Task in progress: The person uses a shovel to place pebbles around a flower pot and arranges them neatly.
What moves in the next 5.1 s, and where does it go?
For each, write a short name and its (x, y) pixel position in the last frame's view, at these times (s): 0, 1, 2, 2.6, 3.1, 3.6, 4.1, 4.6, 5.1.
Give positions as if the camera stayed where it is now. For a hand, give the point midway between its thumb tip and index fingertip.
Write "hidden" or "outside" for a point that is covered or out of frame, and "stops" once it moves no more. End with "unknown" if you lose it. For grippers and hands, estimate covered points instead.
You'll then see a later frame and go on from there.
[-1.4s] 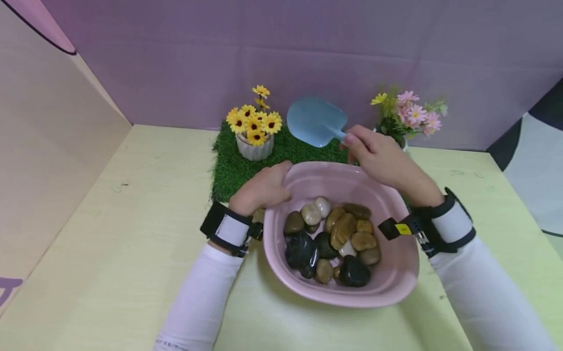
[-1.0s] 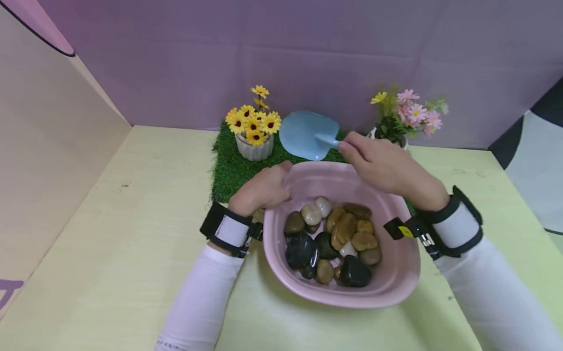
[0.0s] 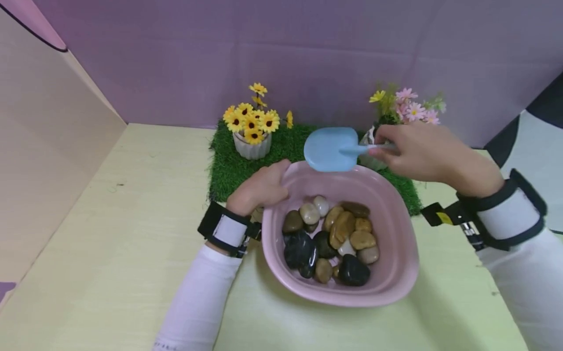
light blue plastic shovel: (346, 150) (371, 192) (365, 194) (366, 195) (373, 204) (375, 208) (365, 226) (364, 226) (368, 232)
dark brown oblong pebble: (355, 209) (355, 209) (355, 209) (356, 213) (360, 219) (362, 222) (350, 241) stops
yellow rounded pebble: (363, 224) (363, 224) (363, 224) (363, 224) (359, 233) (360, 236) (358, 257) stops
tan flat oval pebble: (362, 240) (362, 240) (362, 240) (362, 240) (357, 249) (354, 252) (363, 275) (364, 275) (357, 280)
long ochre pebble: (343, 227) (343, 227) (343, 227) (340, 233) (336, 233) (334, 235) (323, 234) stops
black angular pebble: (354, 271) (354, 271) (354, 271) (354, 271) (354, 271) (354, 271) (343, 273) stops
right hand: (373, 153) (399, 180) (381, 176) (381, 178) (386, 190) (389, 193) (376, 210) (374, 213) (379, 222)

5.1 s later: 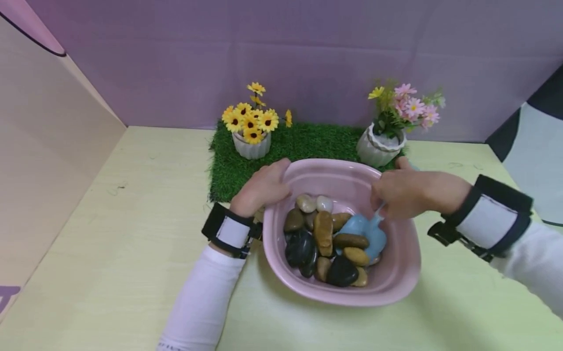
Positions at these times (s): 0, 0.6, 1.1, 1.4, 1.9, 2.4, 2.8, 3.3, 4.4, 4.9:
light blue plastic shovel: (369, 229) (368, 240) (363, 236) (363, 241) (358, 239) (345, 238) (344, 229) (346, 224) (372, 180) (392, 163)
dark brown oblong pebble: (351, 241) (346, 243) (340, 241) (343, 251) (339, 244) (323, 246) (324, 234) (326, 226) (350, 176) (373, 154)
yellow rounded pebble: (356, 255) (358, 261) (352, 259) (356, 267) (350, 263) (335, 262) (334, 251) (335, 243) (357, 195) (377, 172)
tan flat oval pebble: (360, 277) (355, 279) (346, 278) (337, 277) (329, 275) (314, 273) (303, 264) (292, 256) stops
black angular pebble: (341, 272) (338, 272) (326, 271) (311, 268) stops
right hand: (380, 218) (371, 227) (369, 224) (370, 227) (368, 226) (356, 225) (356, 217) (358, 211) (387, 172) (411, 158)

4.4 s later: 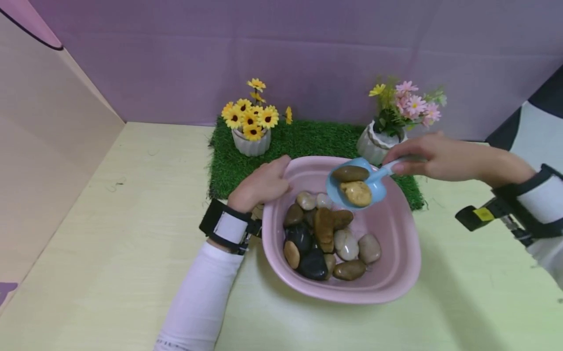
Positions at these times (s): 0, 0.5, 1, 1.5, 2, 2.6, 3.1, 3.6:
light blue plastic shovel: (372, 178) (392, 161) (408, 154) (427, 155) (428, 162) (420, 172) (417, 174) (414, 176)
dark brown oblong pebble: (350, 174) (374, 152) (391, 142) (412, 143) (413, 151) (407, 161) (403, 164) (399, 167)
yellow rounded pebble: (357, 193) (377, 170) (392, 158) (411, 157) (411, 164) (404, 172) (399, 173) (395, 174)
right hand: (388, 170) (411, 156) (428, 149) (450, 154) (449, 161) (443, 172) unknown

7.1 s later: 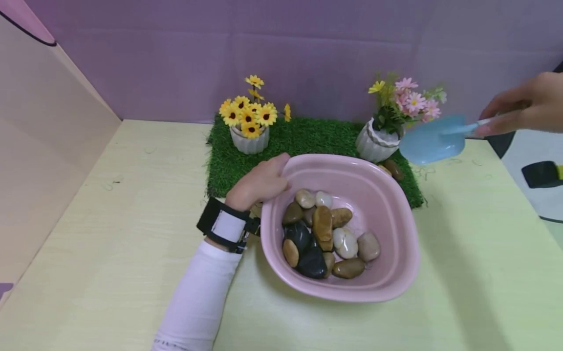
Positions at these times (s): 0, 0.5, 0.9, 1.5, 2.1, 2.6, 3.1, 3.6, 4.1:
light blue plastic shovel: (446, 136) (392, 143) (376, 144) (358, 170) (347, 182) (347, 189) (352, 195) (354, 201) (356, 207)
right hand: (477, 125) (422, 129) (393, 128) (368, 155) (354, 167) (356, 175) (362, 182) (363, 191) (360, 196)

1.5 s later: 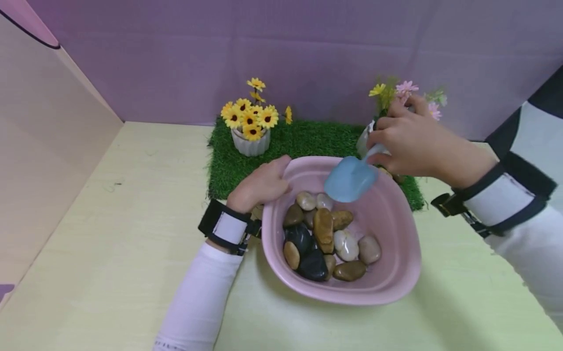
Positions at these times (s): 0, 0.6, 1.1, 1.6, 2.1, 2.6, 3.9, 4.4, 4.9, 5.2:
light blue plastic shovel: (359, 173) (349, 184) (348, 191) (353, 197) (355, 203) (357, 209) (359, 224) (361, 227) (365, 230) (362, 235)
brown streaked oval pebble: (342, 219) (342, 219) (343, 221) (344, 223) (344, 224) (348, 223) (348, 242) (349, 241) (353, 242) (351, 246)
large white oval pebble: (346, 246) (346, 246) (346, 246) (346, 246) (346, 246) (346, 246) (350, 266) (351, 267) (352, 267) (348, 270)
right hand: (369, 157) (355, 169) (357, 177) (363, 185) (364, 193) (361, 198) (363, 211) (365, 218) (368, 219) (363, 224)

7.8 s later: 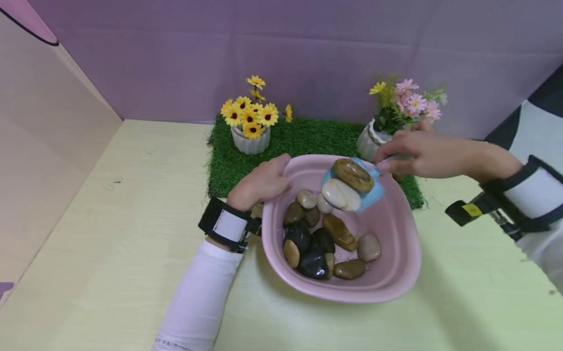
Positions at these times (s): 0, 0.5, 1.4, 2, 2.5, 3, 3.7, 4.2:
light blue plastic shovel: (367, 177) (386, 159) (409, 144) (405, 146) (398, 156) (395, 164) (392, 170) (389, 170)
brown streaked oval pebble: (354, 175) (373, 153) (398, 131) (393, 135) (386, 143) (382, 153) (378, 160) (371, 159)
large white oval pebble: (340, 195) (357, 168) (379, 139) (375, 139) (368, 149) (365, 156) hidden hidden
right hand: (379, 170) (403, 155) (426, 140) (421, 147) (412, 156) (410, 165) (406, 176) (402, 176)

